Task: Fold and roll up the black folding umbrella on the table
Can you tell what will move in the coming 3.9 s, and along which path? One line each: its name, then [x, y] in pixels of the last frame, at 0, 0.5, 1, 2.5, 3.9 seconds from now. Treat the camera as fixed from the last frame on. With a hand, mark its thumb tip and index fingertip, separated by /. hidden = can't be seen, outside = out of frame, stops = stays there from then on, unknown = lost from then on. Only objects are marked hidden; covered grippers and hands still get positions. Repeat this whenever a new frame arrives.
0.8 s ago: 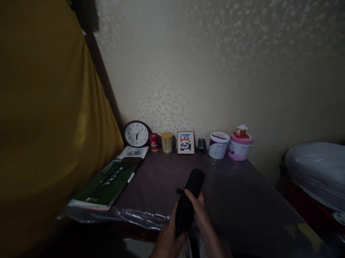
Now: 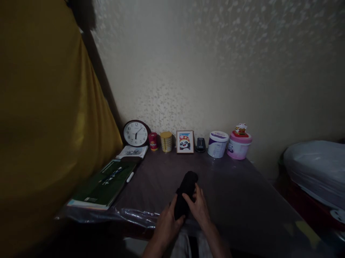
black folding umbrella: [185, 195] [185, 197] [185, 197] [184, 199] [187, 204]
left hand: [181, 217]/[176, 194] [181, 218]/[177, 195] [181, 219]/[180, 198] [181, 220]/[179, 198] [181, 228]/[174, 205]
right hand: [186, 193]/[193, 183] [185, 196]/[180, 191] [194, 200]/[193, 200] [183, 193]/[177, 192] [196, 179]/[199, 172]

